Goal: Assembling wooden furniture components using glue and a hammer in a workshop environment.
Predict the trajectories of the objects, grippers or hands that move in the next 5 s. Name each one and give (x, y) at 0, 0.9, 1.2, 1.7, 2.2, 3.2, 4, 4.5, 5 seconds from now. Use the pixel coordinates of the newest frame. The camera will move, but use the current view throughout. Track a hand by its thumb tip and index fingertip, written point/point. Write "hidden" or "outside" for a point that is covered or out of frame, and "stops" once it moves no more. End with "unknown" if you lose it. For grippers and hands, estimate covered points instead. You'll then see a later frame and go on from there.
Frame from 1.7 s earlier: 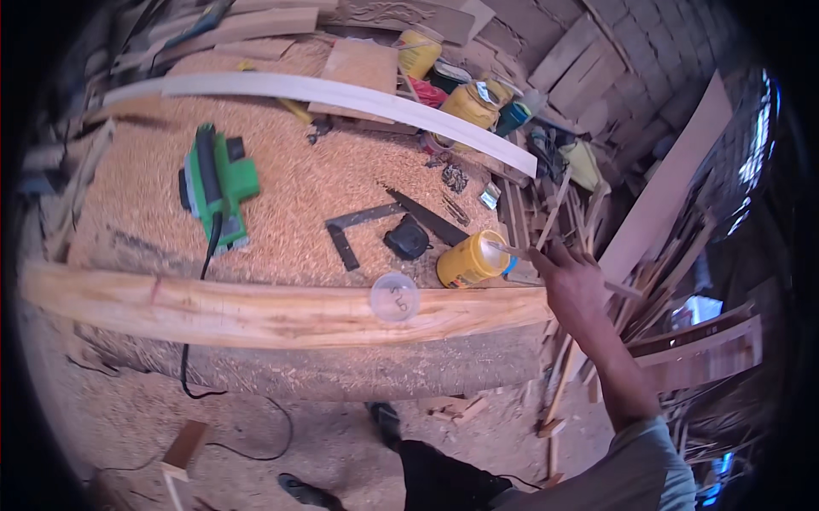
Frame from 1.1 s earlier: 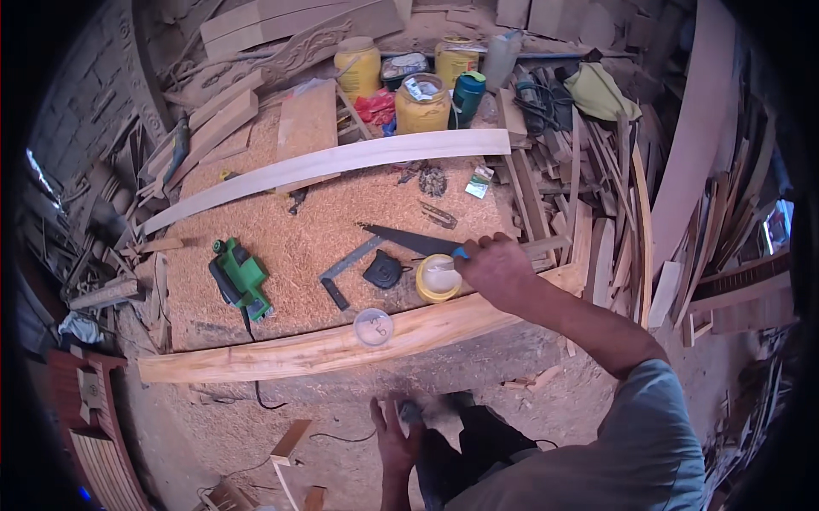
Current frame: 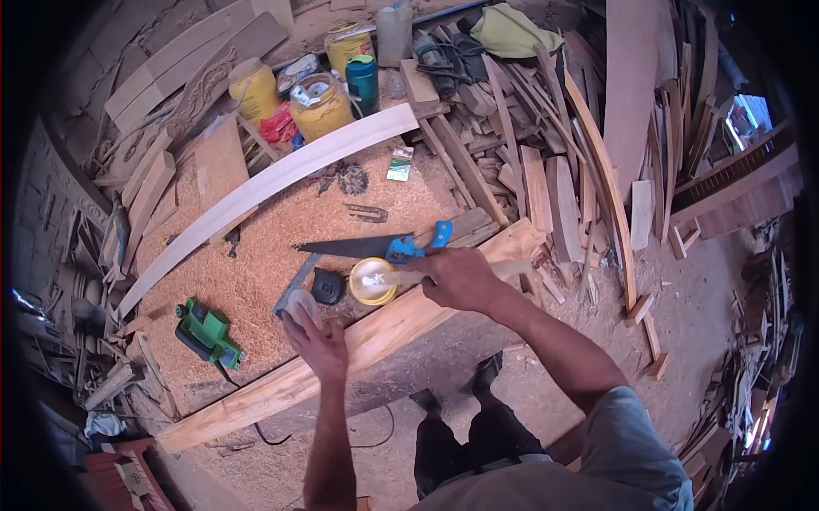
long wooden plank: (365, 342) (332, 334) (326, 333) (327, 341) (325, 345) (345, 343) (345, 338) (390, 341) (340, 336)
wooden glue spreader stick: (454, 272) (569, 285) (556, 283) (552, 272) (560, 272) (569, 253) (568, 248) (613, 235) (450, 229)
left hand: (337, 322)/(298, 305) (474, 316)/(454, 269) (465, 297)/(457, 273) (460, 292)/(451, 276) (458, 294)/(452, 275) (472, 292)/(456, 279) (473, 288)/(456, 275) (554, 263)/(549, 237) (444, 349)/(416, 329)
right hand: (430, 283)/(415, 270) (572, 297)/(570, 281) (561, 292)/(559, 277) (557, 289)/(556, 268) (566, 289)/(564, 269) (581, 275)/(575, 255) (577, 266)/(573, 252) (626, 252)/(617, 233) (429, 237)/(414, 235)

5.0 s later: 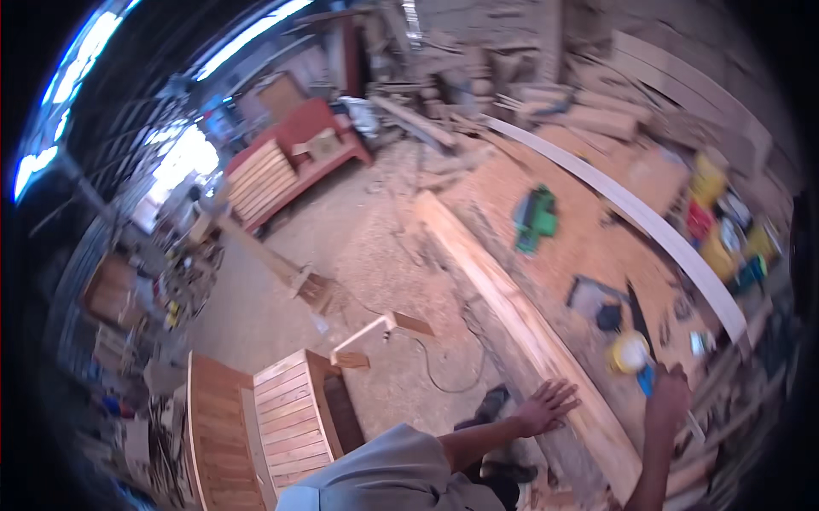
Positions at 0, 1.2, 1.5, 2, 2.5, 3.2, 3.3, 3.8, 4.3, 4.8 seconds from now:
long wooden plank: (531, 332) (519, 357) (521, 340) (481, 282) (486, 285) (493, 275) (495, 276) (494, 270) (493, 264) (485, 266)
wooden glue spreader stick: (672, 396) (630, 395) (615, 420) (584, 259) (425, 174) (420, 172) (418, 169) (416, 167) stops
left hand: (561, 426)/(580, 398) (442, 254)/(446, 255) (473, 285)/(451, 274) (460, 278)/(477, 242) (488, 275)/(496, 268) (499, 263)/(498, 260) (500, 262)/(503, 259) (499, 258)/(503, 258) (498, 254)/(503, 255) (487, 258)/(493, 260)
right hand: (665, 383)/(663, 371) (628, 401)/(633, 395) (627, 402)/(615, 401) (586, 248)/(588, 249) (424, 174)/(425, 174) (421, 177)/(414, 183) (419, 175)/(413, 181) (418, 171)/(410, 177) stops

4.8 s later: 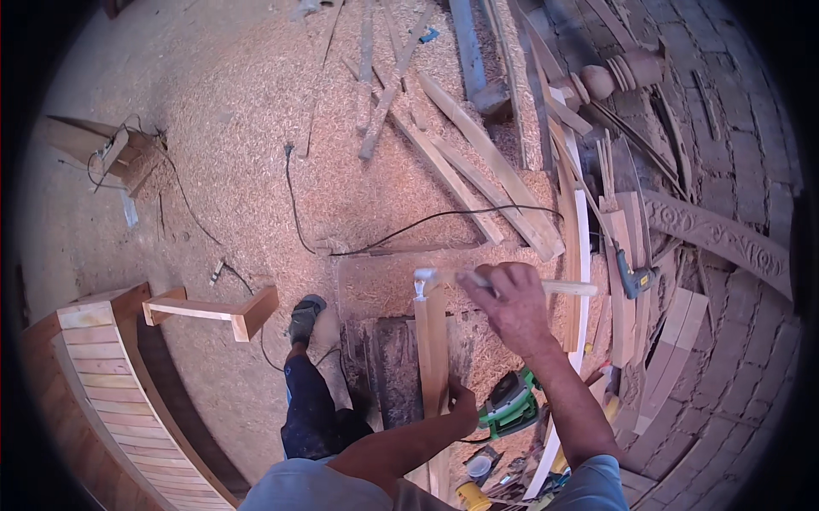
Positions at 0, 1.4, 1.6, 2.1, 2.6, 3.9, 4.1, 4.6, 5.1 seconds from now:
long wooden plank: (435, 402) (423, 489) (418, 490) (405, 472) (405, 464) (412, 490) (414, 487) (409, 482) (417, 489)
wooden glue spreader stick: (507, 282) outside outside outside outside outside outside outside outside
left hand: (447, 407)/(445, 397) (402, 471)/(433, 443) (409, 475)/(432, 445) (393, 441)/(426, 444) (405, 435)/(434, 426) (410, 473)/(434, 452) (412, 472)/(436, 450) (409, 463)/(436, 443) (408, 480)/(416, 457)
right hand: (485, 300)/(462, 276) outside outside outside outside outside outside outside outside

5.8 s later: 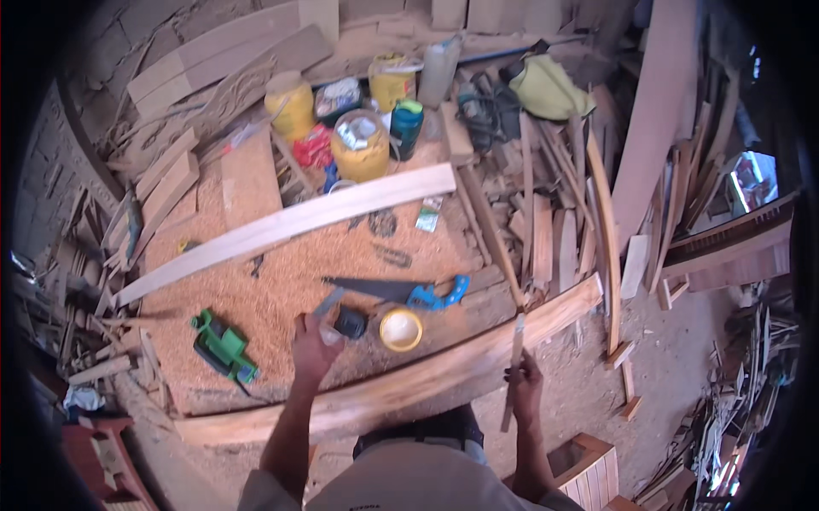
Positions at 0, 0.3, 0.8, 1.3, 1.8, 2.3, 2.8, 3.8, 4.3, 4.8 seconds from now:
long wooden plank: (403, 386) (403, 386) (403, 386) (403, 386) (403, 386) (403, 386) (403, 386) (380, 397) (406, 375) (423, 360)
wooden glue spreader stick: (514, 370) (484, 291) (379, 119) (352, 130) (358, 133) (358, 133) (358, 133) (358, 133) hidden hidden
small yellow glue jar: (401, 330) (401, 330) (400, 327) (395, 315) (398, 317) (495, 220) (436, 166) (407, 152) (407, 152) hidden
translucent round plastic lid: (326, 336) (407, 315) (399, 318) (392, 303) (398, 307) (501, 210) (441, 158) (410, 149) (410, 149) hidden
left hand: (343, 343)/(320, 318) (425, 331)/(396, 303) (423, 348)/(397, 308) (421, 340)/(396, 316) (415, 344)/(388, 316) (505, 244)/(476, 198) (406, 381)/(378, 344) (414, 403)/(378, 362) (388, 408)/(361, 376) (374, 418)/(366, 387)
right hand: (514, 366)/(519, 348) (487, 289)/(493, 268) (389, 135)/(388, 124) (355, 124)/(358, 122) (439, 191)/(438, 185) (465, 246)/(490, 218) (448, 178)/(452, 168) (478, 281)/(461, 279) (440, 502)/(421, 479) (487, 494)/(491, 482)

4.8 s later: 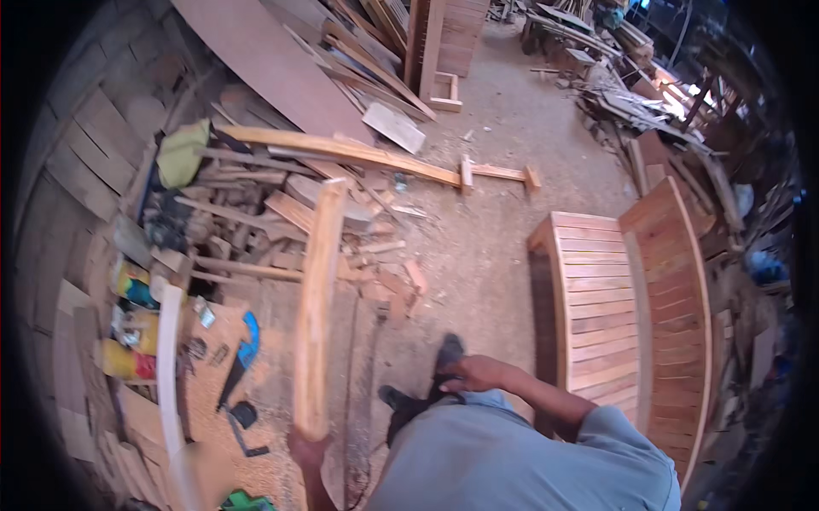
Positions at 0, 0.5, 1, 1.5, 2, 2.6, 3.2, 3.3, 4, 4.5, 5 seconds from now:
long wooden plank: (311, 370) (427, 281) (493, 216) (490, 148) (494, 133) (492, 120) (483, 101) (482, 96) (479, 86) (474, 83) (472, 97)
left hand: (335, 435)/(303, 425) (440, 369)/(426, 369) (498, 239)/(491, 260) (500, 131)/(499, 152) (498, 118)/(504, 134) (497, 103)/(499, 118) (480, 82)/(483, 97) (481, 76)/(481, 91) (482, 70)/(475, 69) (482, 68)/(475, 67) (482, 82)/(474, 82)
right hand: (449, 391)/(449, 377) (550, 292)/(549, 289) (536, 184)/(528, 188) (492, 130)/(490, 150) (476, 136)/(485, 150) (475, 127)/(484, 144) (474, 106)/(478, 132) (474, 102)/(477, 128) (472, 96)/(476, 119) (472, 93)/(476, 117) (479, 104)/(486, 128)

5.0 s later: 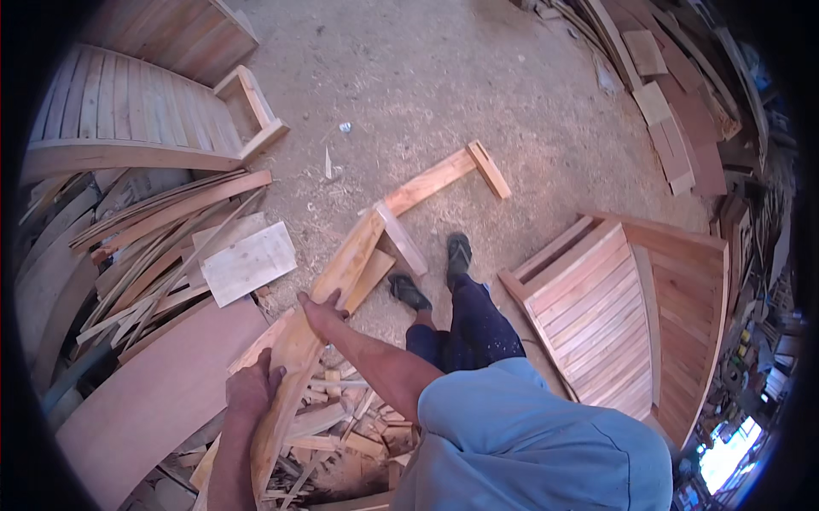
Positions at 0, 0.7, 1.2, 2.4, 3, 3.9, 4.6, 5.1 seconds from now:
long wooden plank: (292, 358) (292, 327) (308, 363) (333, 348) (272, 348) (202, 286) (205, 261) (211, 286)
left hand: (282, 372)/(266, 353) (274, 336)/(259, 317) (345, 372)/(323, 346) outside/(295, 504) (210, 421)/(203, 421) (196, 290)/(159, 288) (212, 302)/(144, 286) (235, 362)/(161, 339)
right hand: (299, 296)/(342, 293) (296, 271)/(342, 279) (315, 274)/(359, 277) (335, 262)/(359, 247) (335, 234)/(339, 235) unknown

